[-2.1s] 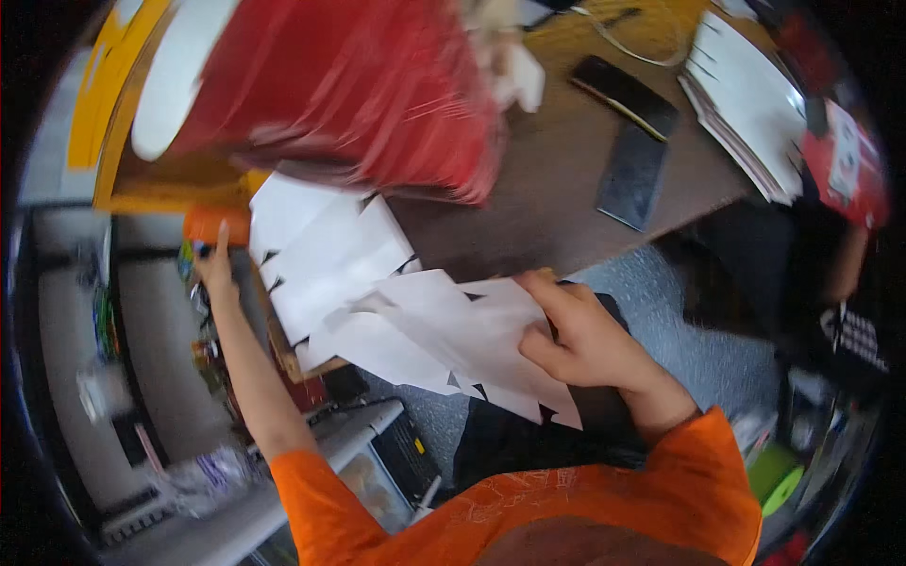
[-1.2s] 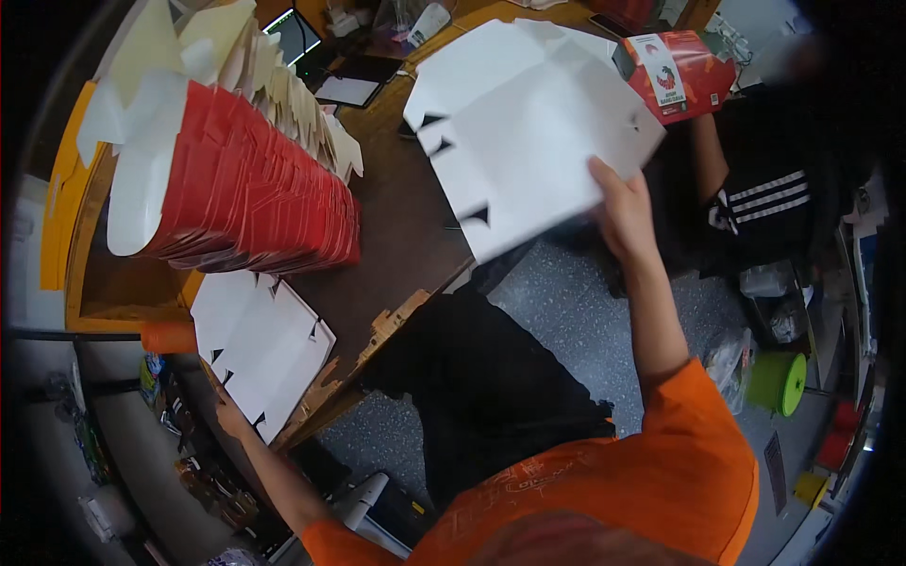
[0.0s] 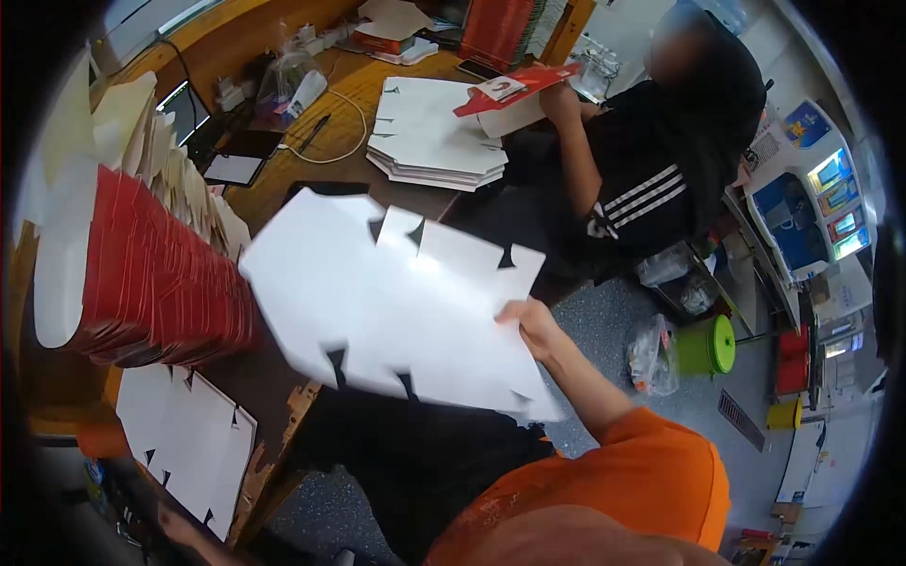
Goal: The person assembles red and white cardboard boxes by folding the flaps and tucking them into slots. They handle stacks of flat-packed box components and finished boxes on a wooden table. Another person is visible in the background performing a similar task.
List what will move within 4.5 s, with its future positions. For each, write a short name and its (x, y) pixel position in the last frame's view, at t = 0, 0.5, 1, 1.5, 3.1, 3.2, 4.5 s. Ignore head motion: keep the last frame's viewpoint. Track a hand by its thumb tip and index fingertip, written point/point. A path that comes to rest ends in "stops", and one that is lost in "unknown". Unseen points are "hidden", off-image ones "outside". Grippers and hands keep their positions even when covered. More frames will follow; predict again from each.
red and white cardboard food box: (396, 308) (365, 494) (343, 499) (354, 486) (300, 491) (300, 489) outside
left hand: (160, 505)/(160, 506) outside/(273, 556) (333, 501)/(321, 486) (332, 479)/(320, 469) (338, 506)/(329, 498) (329, 502)/(323, 495) outside
right hand: (498, 321)/(481, 300) (418, 439)/(374, 443) (362, 474)/(332, 471) (309, 430)/(300, 426) (358, 510)/(327, 486) (357, 506)/(330, 483) (343, 542)/(361, 554)

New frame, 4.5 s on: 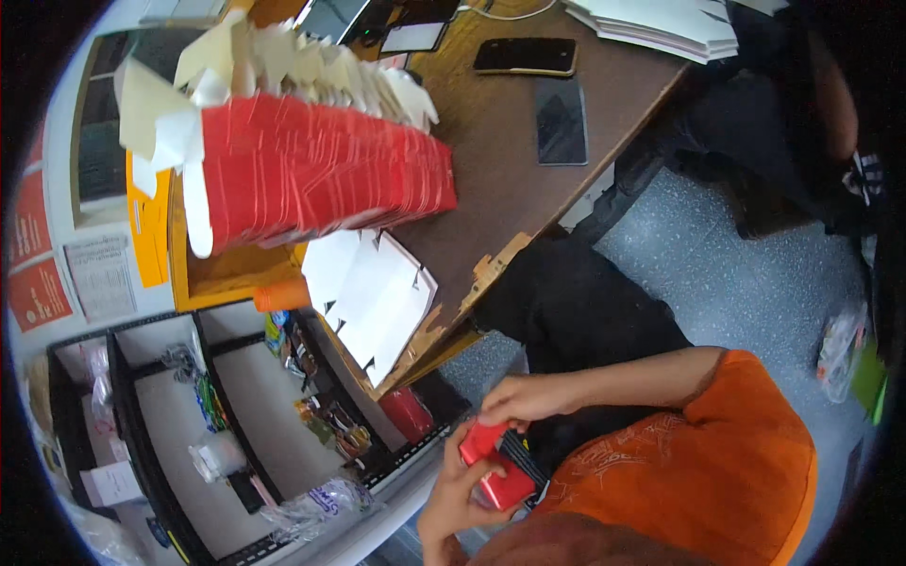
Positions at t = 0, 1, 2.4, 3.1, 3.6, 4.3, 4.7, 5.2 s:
red and white cardboard food box: (498, 464) (480, 425) (515, 378) (510, 381) (512, 381) (507, 384) (505, 388) (493, 386)
left hand: (517, 502)/(503, 468) (510, 504)/(481, 477) (521, 415)/(498, 380) (510, 415)/(483, 384) (518, 424)/(484, 391) (565, 452)/(538, 415) (549, 456)/(522, 430) (534, 446)/(483, 429)
right hand: (476, 419)/(487, 434) (486, 432)/(485, 423) (541, 435)/(524, 409) (535, 444)/(521, 421) (536, 441)/(523, 424) (509, 381)/(503, 374) (510, 403)/(505, 389) (486, 420)/(486, 401)

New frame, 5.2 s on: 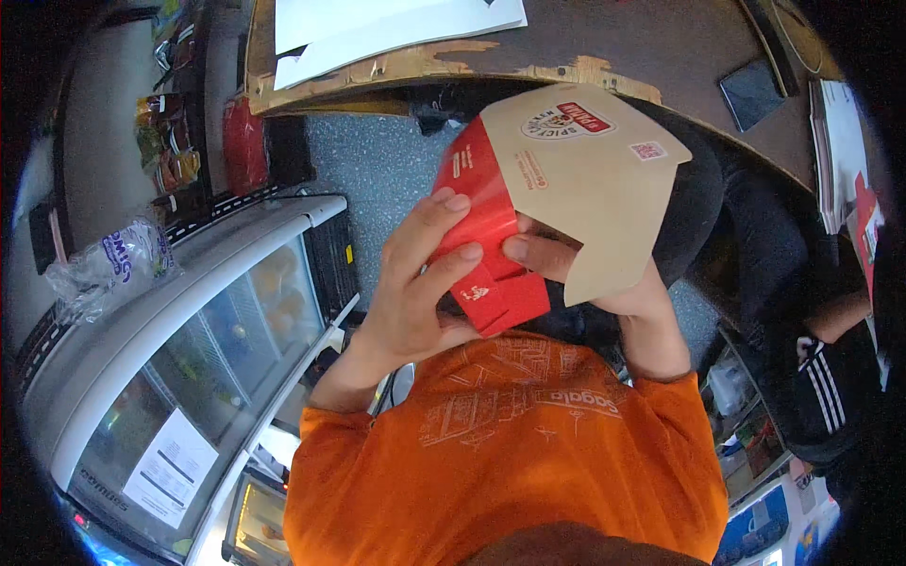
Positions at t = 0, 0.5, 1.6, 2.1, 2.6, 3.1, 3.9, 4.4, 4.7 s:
red and white cardboard food box: (538, 205) (548, 182) (555, 199) (541, 187) (345, 141) (644, 114) (671, 104) (646, 115) (647, 114)
left hand: (506, 314)/(483, 258) (503, 279)/(472, 168) (502, 236)/(499, 215) (517, 271)/(454, 178) (245, 312)/(229, 159) (547, 174)/(508, 86) (654, 172)/(627, 187) (649, 164)/(615, 177) (637, 157)/(606, 170)
right hand: (506, 250)/(511, 218) (533, 238)/(521, 225) (513, 252)/(500, 237) (503, 229)/(480, 217) (613, 134)/(597, 81) (778, 185)/(758, 128) (763, 211)/(747, 169) (703, 153)/(703, 98) (701, 159)/(688, 104)

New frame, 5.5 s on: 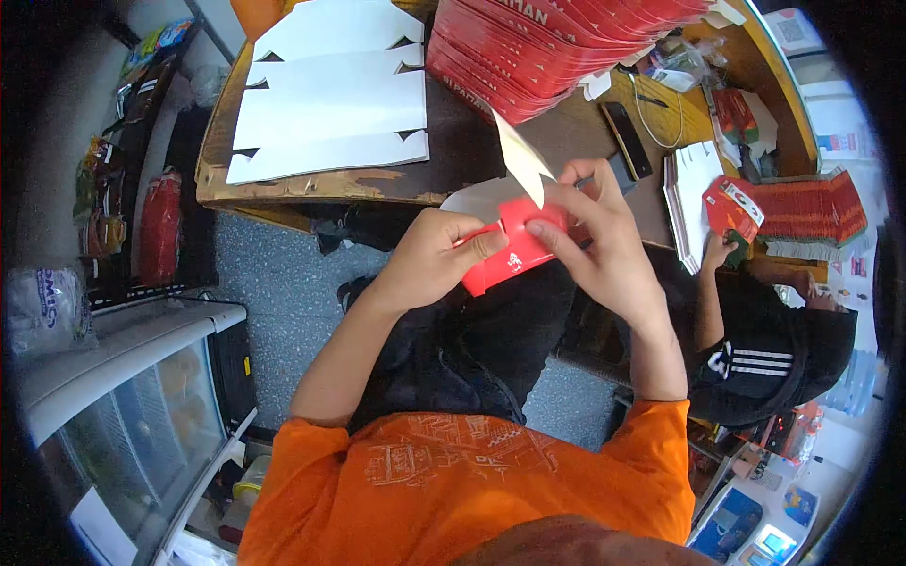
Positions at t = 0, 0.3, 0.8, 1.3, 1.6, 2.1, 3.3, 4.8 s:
red and white cardboard food box: (512, 215) (511, 213) (502, 207) (509, 214) (510, 217) (525, 211) (538, 254) (598, 212)
left hand: (507, 238)/(481, 261) (505, 237)/(483, 259) (507, 232)/(510, 227) (515, 237)/(520, 211) (520, 243)/(524, 223) (569, 292)/(580, 261) (441, 179)/(433, 145) (534, 172)/(528, 151)
right hand: (540, 232)/(538, 196) (537, 232)/(533, 196) (557, 237)/(560, 195) (562, 238)/(557, 214) (561, 238)/(560, 214) (578, 254)/(591, 222) (609, 271)/(630, 250) (625, 238)/(629, 217)

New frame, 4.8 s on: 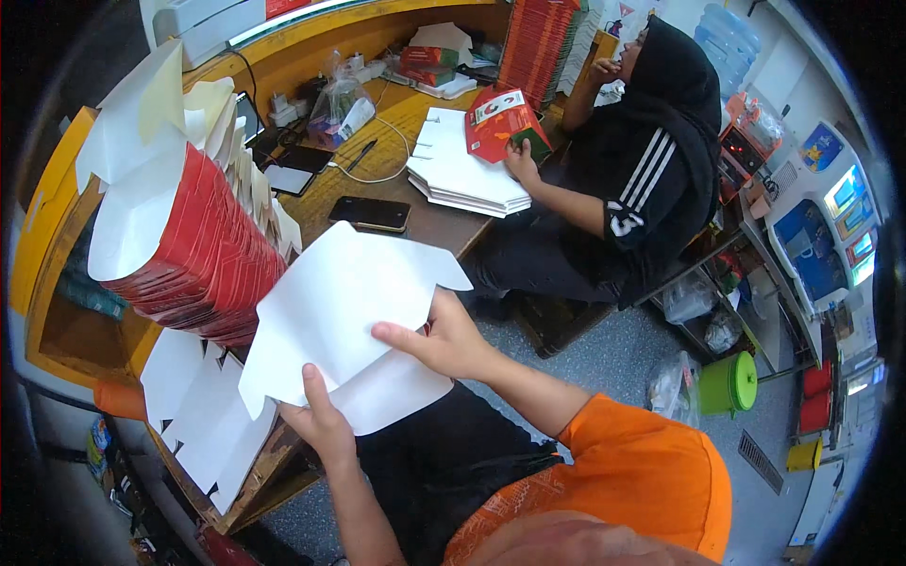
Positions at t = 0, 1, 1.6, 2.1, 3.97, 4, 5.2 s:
red and white cardboard food box: (361, 333) (405, 428) (409, 479) (404, 460) (274, 482) (267, 478) (219, 441)
left hand: (304, 367)/(298, 349) (309, 454)/(277, 403) (311, 472)/(324, 468) (322, 468)/(328, 450) (221, 516)/(230, 488) (214, 522)/(224, 486) (211, 486)/(210, 467)
right hand: (378, 336)/(380, 305) (438, 387)/(398, 369) (411, 437)/(432, 446) (400, 401)/(401, 426) (214, 423)/(222, 410) (201, 408)/(207, 397) (325, 449)/(271, 448)

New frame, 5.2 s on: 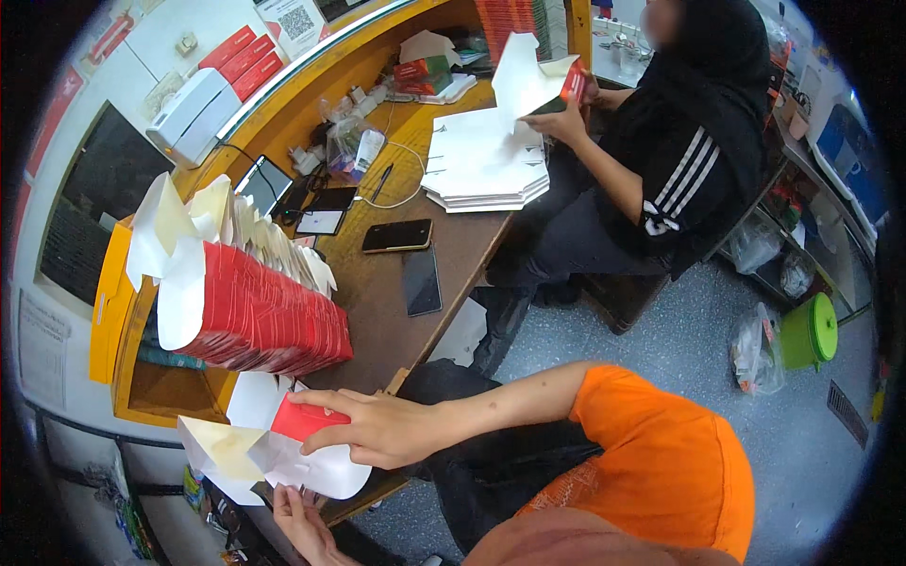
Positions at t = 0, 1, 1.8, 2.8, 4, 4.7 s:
red and white cardboard food box: (283, 450) (359, 450) (360, 452) (318, 470) (358, 463) (371, 458)
left hand: (283, 487)/(284, 474) (380, 506)/(329, 496) (375, 495)/(330, 490) (297, 518)/(295, 516) (322, 489)/(330, 490) (333, 487)/(335, 475)
right hand: (361, 450)/(312, 450) (351, 492)/(353, 488) (355, 490)/(357, 478) (358, 397)/(350, 390) (365, 424)/(352, 422) (372, 442)/(343, 422)

